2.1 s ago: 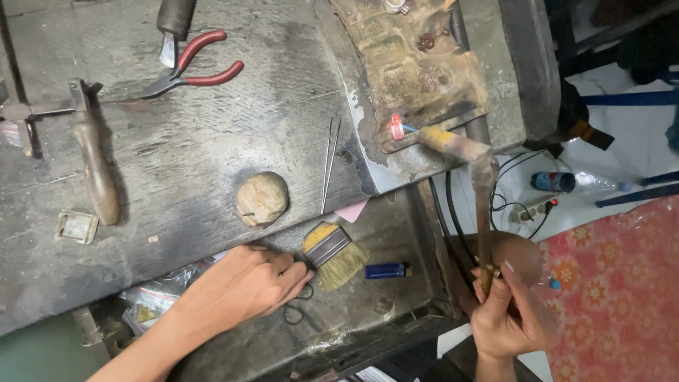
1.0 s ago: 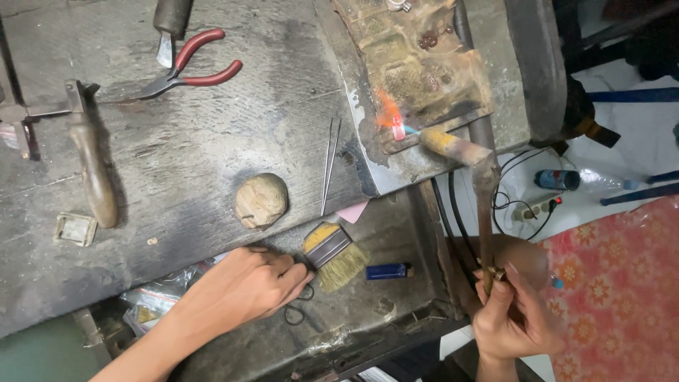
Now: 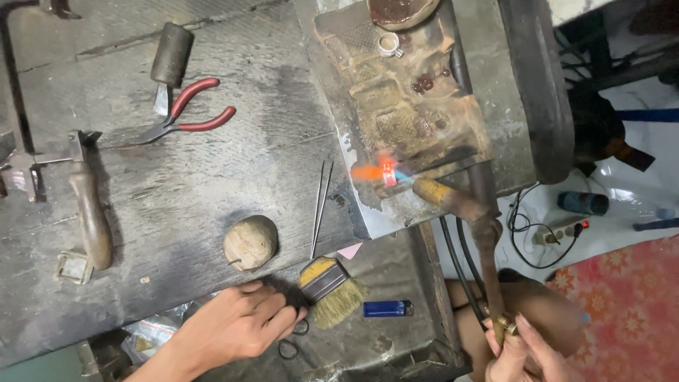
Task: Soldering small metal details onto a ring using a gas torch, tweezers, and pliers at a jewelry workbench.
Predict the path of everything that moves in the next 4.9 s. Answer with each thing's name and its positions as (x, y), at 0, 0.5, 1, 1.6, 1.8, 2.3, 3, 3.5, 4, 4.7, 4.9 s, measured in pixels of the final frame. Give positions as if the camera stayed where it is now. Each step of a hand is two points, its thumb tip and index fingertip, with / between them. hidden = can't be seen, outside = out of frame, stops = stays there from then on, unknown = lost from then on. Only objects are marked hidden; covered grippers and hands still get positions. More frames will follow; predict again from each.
gas torch with brass handle: (489, 271) (491, 272) (495, 276) (489, 273) (491, 269) (490, 255) (503, 255) (491, 255) (491, 252) outside outside
left hand: (300, 312)/(280, 319) (297, 312)/(282, 315) (299, 311)/(278, 316) (300, 310)/(278, 317) (303, 307)/(277, 319) (310, 300)/(279, 319) (311, 300)/(281, 319) (313, 298)/(283, 318) (312, 300)/(284, 317) (263, 357)/(226, 378) (262, 362)/(230, 379)
right hand: (523, 317)/(486, 327) (519, 335)/(517, 317) (527, 335)/(522, 323) (511, 337)/(496, 337) (519, 322)/(519, 315) (522, 247)/(503, 245) (506, 248)/(475, 242) (501, 271)/(484, 254) (511, 296)/(499, 267) (564, 39)/(582, 34) (535, 18)/(543, 11)

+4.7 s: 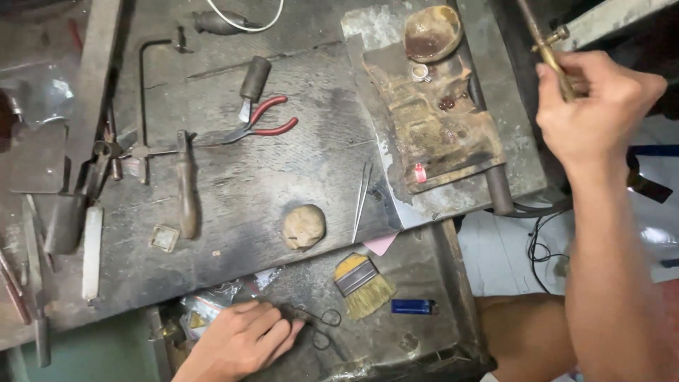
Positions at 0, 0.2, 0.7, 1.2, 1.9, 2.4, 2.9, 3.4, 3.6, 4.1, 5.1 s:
gas torch with brass handle: (530, 21) (499, 4) (518, 44) stops
silver ring: (419, 173) (419, 173) (419, 173) (419, 173) (410, 166) (409, 165) (408, 165) (408, 165) (408, 165) (408, 165) outside
steel tweezers: (361, 202) (361, 202) (361, 202) (418, 208) (438, 191) (431, 196) (436, 206) (455, 211) (457, 210) (447, 200) (8, 167)
left hand: (302, 322)/(270, 339) (300, 328)/(273, 342) (302, 327)/(273, 340) (301, 322)/(275, 335) (303, 311)/(278, 326) (302, 310)/(276, 324) (302, 309)/(276, 323) (302, 309)/(276, 322) (302, 309)/(278, 321) (301, 313)/(277, 324) (298, 325)/(294, 337)
right hand: (542, 59)/(554, 55) (518, 45)/(524, 40) (327, 224)/(349, 195) (436, 222)/(437, 211) (443, 201)/(452, 193) (430, 209)/(443, 200) (434, 219)/(445, 213) (456, 217)/(468, 222) (459, 216)/(467, 220) (444, 208)/(458, 205) (12, 167)/(37, 183)

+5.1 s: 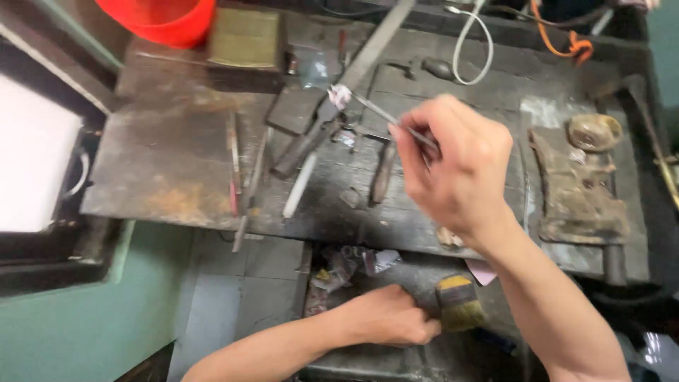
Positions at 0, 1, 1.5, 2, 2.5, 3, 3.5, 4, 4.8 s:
silver ring: (339, 97) hidden hidden outside (480, 113) (591, 200) (566, 202) stops
steel tweezers: (390, 120) hidden hidden outside (516, 141) (615, 233) (601, 235) (608, 251) (494, 220)
right hand: (399, 121)/(411, 135) outside outside outside (525, 149)/(527, 155) (629, 238)/(633, 245) (610, 235)/(618, 245) (614, 250)/(621, 258) (530, 241)/(537, 231)

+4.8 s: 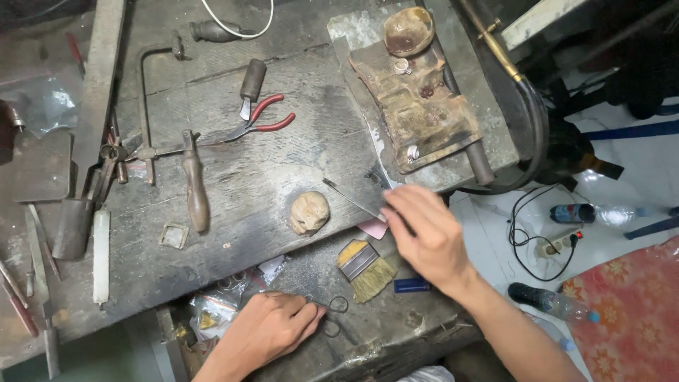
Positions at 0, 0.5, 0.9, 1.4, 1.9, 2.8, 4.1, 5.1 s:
gas torch with brass handle: (474, 18) (475, 9) (563, 178) (506, 235) (490, 228) (496, 240) (473, 230) (498, 228)
blue lighter: (412, 285) (412, 285) (412, 285) (401, 288) (543, 277) hidden (455, 247) (416, 274)
left hand: (324, 311)/(301, 321) (412, 343)/(388, 338) (585, 303)/(560, 242) (517, 287)/(524, 269) (515, 295)/(486, 262) (511, 296)/(509, 278) (502, 291)/(493, 279) (511, 298)/(506, 272)
right hand: (383, 212)/(382, 201) (515, 58)/(530, 74) (539, 274)/(546, 254) (426, 285)/(414, 276) (537, 300)/(549, 277) (462, 185)/(476, 183) (453, 262)/(451, 242) (499, 291)/(497, 269)

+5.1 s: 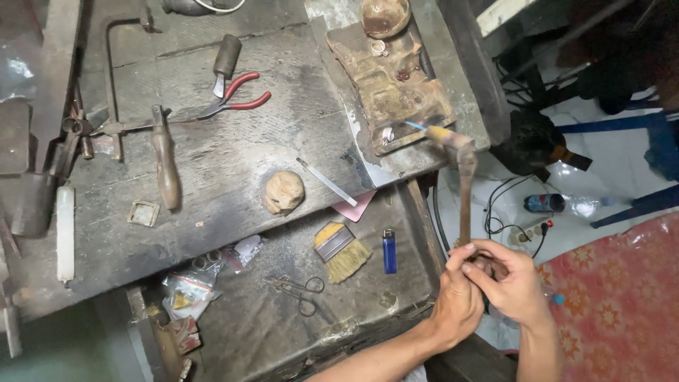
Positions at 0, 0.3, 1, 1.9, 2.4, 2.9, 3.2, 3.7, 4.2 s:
gas torch with brass handle: (465, 207) (471, 192) outside outside stops
steel tweezers: (327, 181) (327, 181) (327, 181) (346, 177) (380, 167) (373, 168) (420, 155) (414, 165) (412, 158)
left hand: (474, 273)/(470, 248) (486, 266)/(474, 230) (369, 324)/(379, 285) (346, 328)/(361, 316) (341, 328)/(356, 316) (337, 327)/(355, 313) (337, 325)/(353, 311) (331, 327)/(352, 308) (328, 317)/(346, 308)
right hand: (464, 268)/(463, 247) (472, 256)/(471, 232) (460, 17)/(465, 17) (358, 194)/(363, 177) (396, 181)/(401, 177) (381, 177)/(383, 172) (431, 164)/(432, 162) (422, 171)/(424, 173) (415, 157)/(412, 162)

